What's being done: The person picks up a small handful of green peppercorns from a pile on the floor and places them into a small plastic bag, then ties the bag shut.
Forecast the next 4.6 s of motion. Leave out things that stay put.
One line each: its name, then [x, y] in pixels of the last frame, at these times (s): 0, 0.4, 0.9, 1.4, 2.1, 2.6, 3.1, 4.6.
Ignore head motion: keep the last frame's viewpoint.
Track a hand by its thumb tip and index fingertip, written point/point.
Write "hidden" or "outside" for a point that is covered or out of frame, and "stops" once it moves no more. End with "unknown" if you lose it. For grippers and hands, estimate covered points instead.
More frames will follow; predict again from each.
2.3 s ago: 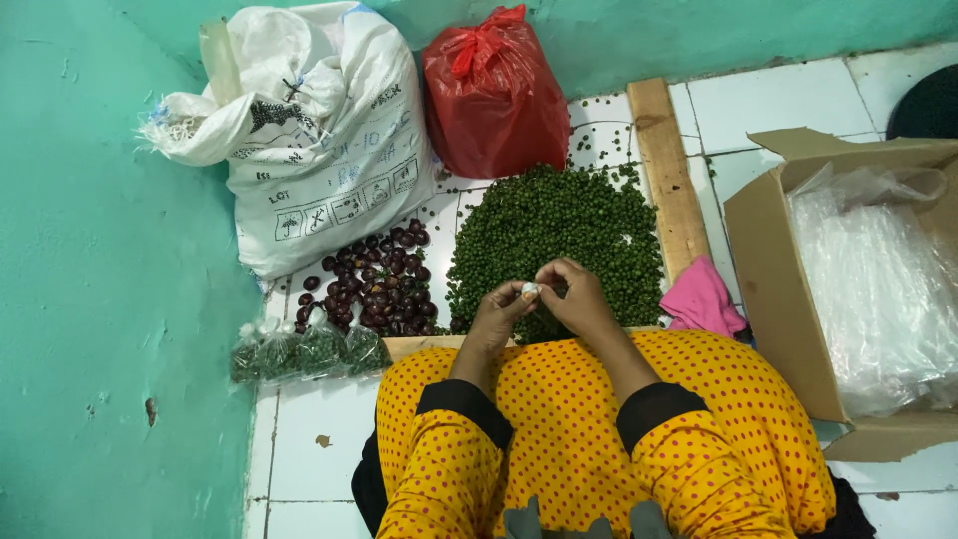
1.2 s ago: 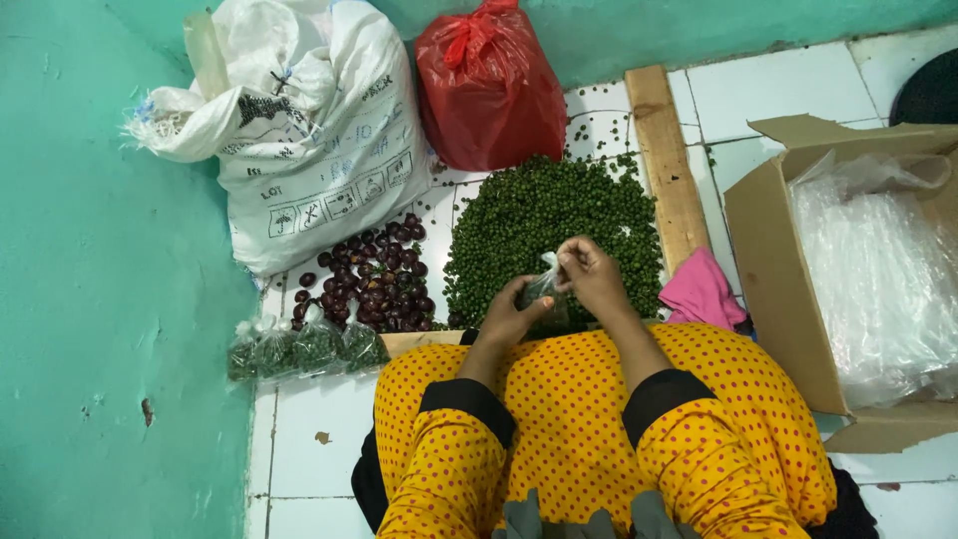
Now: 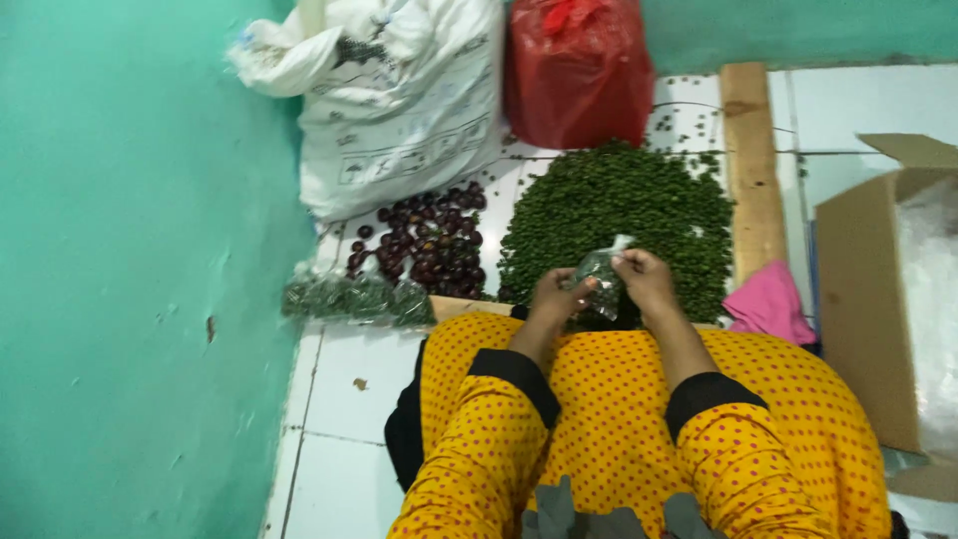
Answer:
small knotted plastic bag of green peppercorns: [600, 274] [576, 260] [412, 291] [415, 297] [397, 303] stops
left hand: [597, 278]/[576, 271] [562, 268]/[547, 256] [395, 301]/[381, 307] [402, 312]/[388, 322] [470, 231]/[469, 226] outside [952, 369]/[935, 366] [594, 287]/[588, 269]
right hand: [612, 258]/[618, 252] [593, 239]/[595, 236] [421, 270]/[429, 260] [420, 285]/[419, 280] [550, 222]/[546, 207] outside outside [691, 230]/[710, 212]

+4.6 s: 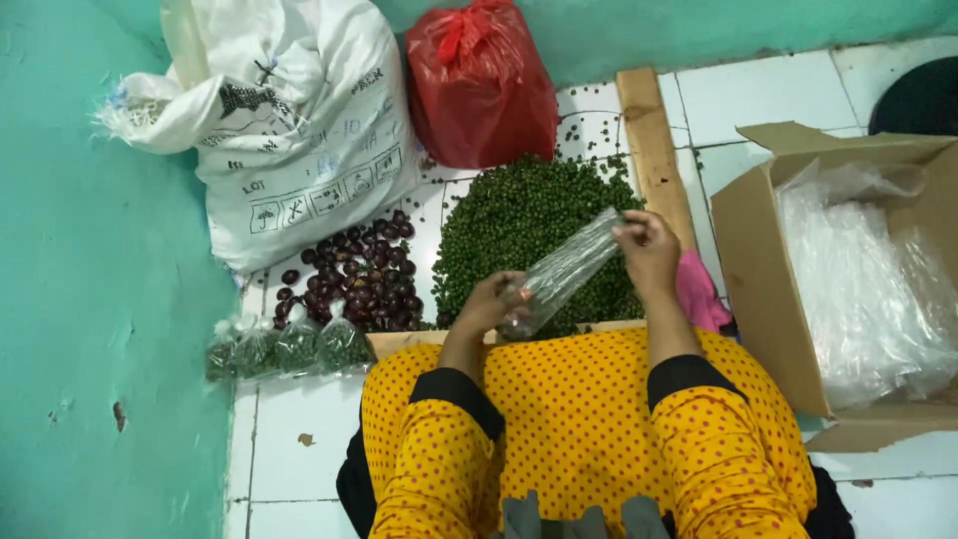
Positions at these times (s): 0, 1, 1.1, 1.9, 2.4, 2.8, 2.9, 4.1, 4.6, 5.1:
long narrow clear plastic bag: [561, 271] [502, 262] [481, 273] [471, 267] [477, 249] [481, 247] [480, 247] [465, 268] stops
left hand: [534, 298]/[526, 280] [500, 263]/[500, 261] [539, 281]/[528, 276] [494, 270]/[487, 265] [508, 288]/[509, 266] [527, 286]/[521, 260] [528, 289]/[524, 261] [502, 291]/[491, 256] [516, 291]/[507, 255] [516, 290]/[507, 255]
right hand: [613, 232]/[627, 214] [558, 253]/[561, 226] [538, 260]/[535, 238] [554, 309]/[558, 279] [568, 268]/[560, 259] [549, 273]/[539, 259] [545, 273]/[532, 260] [565, 280]/[561, 271] [567, 266]/[561, 247] [565, 257]/[568, 246]

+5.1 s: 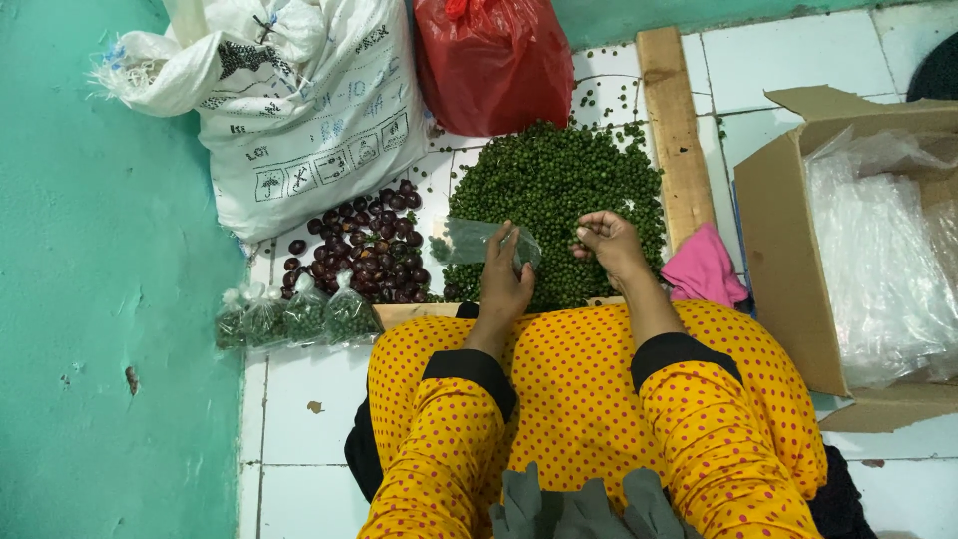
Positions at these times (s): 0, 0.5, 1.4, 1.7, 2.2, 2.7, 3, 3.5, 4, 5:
long narrow clear plastic bag: [479, 241] [478, 242] [475, 229] [480, 233] [482, 235] [439, 236] [465, 237] [473, 247] stops
left hand: [524, 264]/[515, 228] [528, 264]/[522, 228] [510, 251]/[502, 215] [521, 263]/[513, 225] [528, 270]/[521, 232] [455, 243]/[421, 217] [503, 261]/[490, 221] [519, 265]/[509, 227] [502, 259]/[486, 218] [518, 268]/[506, 228]
right hand: [575, 231]/[579, 219] [543, 258]/[529, 238] [555, 276]/[553, 255] [561, 263]/[560, 256] [551, 250]/[548, 233] [583, 252]/[574, 238] [547, 271]/[548, 249] [563, 249]/[558, 232] [569, 239]/[546, 228] [566, 245]/[562, 234]

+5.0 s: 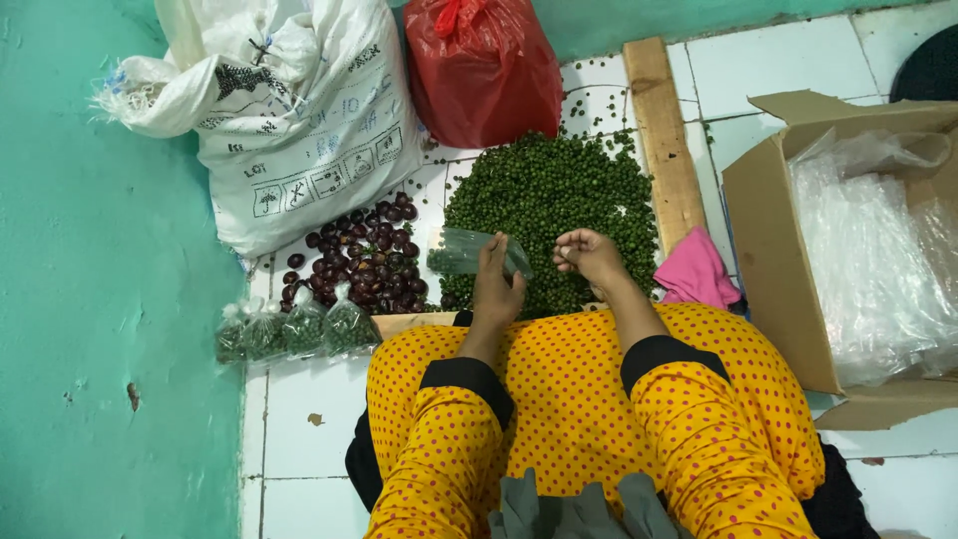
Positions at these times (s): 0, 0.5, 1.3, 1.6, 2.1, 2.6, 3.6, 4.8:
left hand: [515, 274]/[503, 234] [511, 266]/[492, 229] [510, 269]/[493, 230] [516, 270]/[503, 232] [503, 264]/[484, 227] [503, 270]/[489, 231] [524, 281]/[515, 243] [501, 269]/[483, 232]
right hand: [562, 251]/[558, 240] [562, 238]/[544, 225] [568, 247]/[568, 238] [558, 243]/[556, 234] [570, 240]/[550, 225] [543, 275]/[546, 267] [522, 269]/[516, 249] [548, 277]/[545, 271]

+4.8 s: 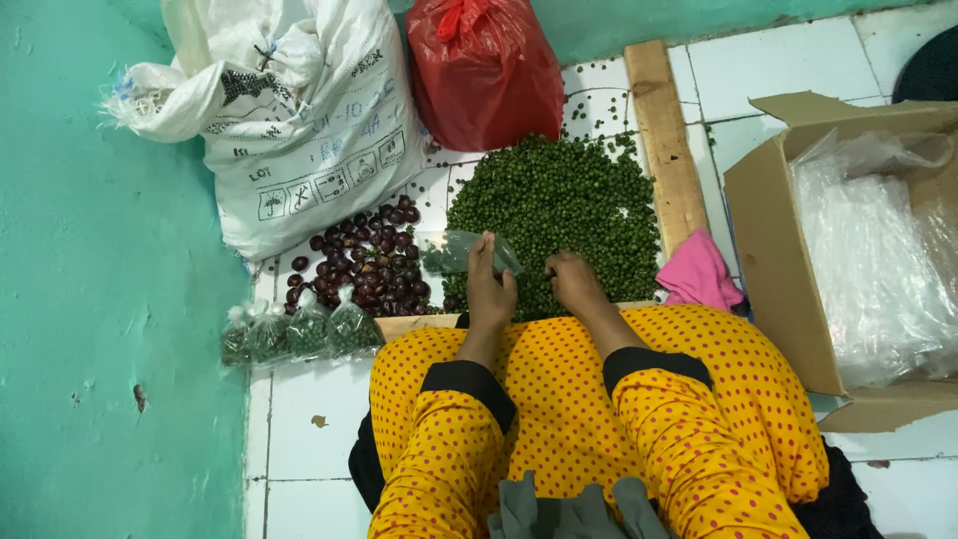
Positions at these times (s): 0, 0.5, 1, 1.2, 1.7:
long narrow clear plastic bag: [464, 252] [465, 253] [471, 253] [428, 248] [467, 252]
left hand: [505, 270]/[488, 233] [508, 272]/[493, 236] [502, 268]/[490, 230] [436, 255]/[406, 235] [508, 267]/[497, 234]
right hand: [552, 278]/[549, 272] [563, 251]/[559, 242] [557, 246]/[541, 241] [564, 265]/[565, 248] [550, 281]/[546, 273]

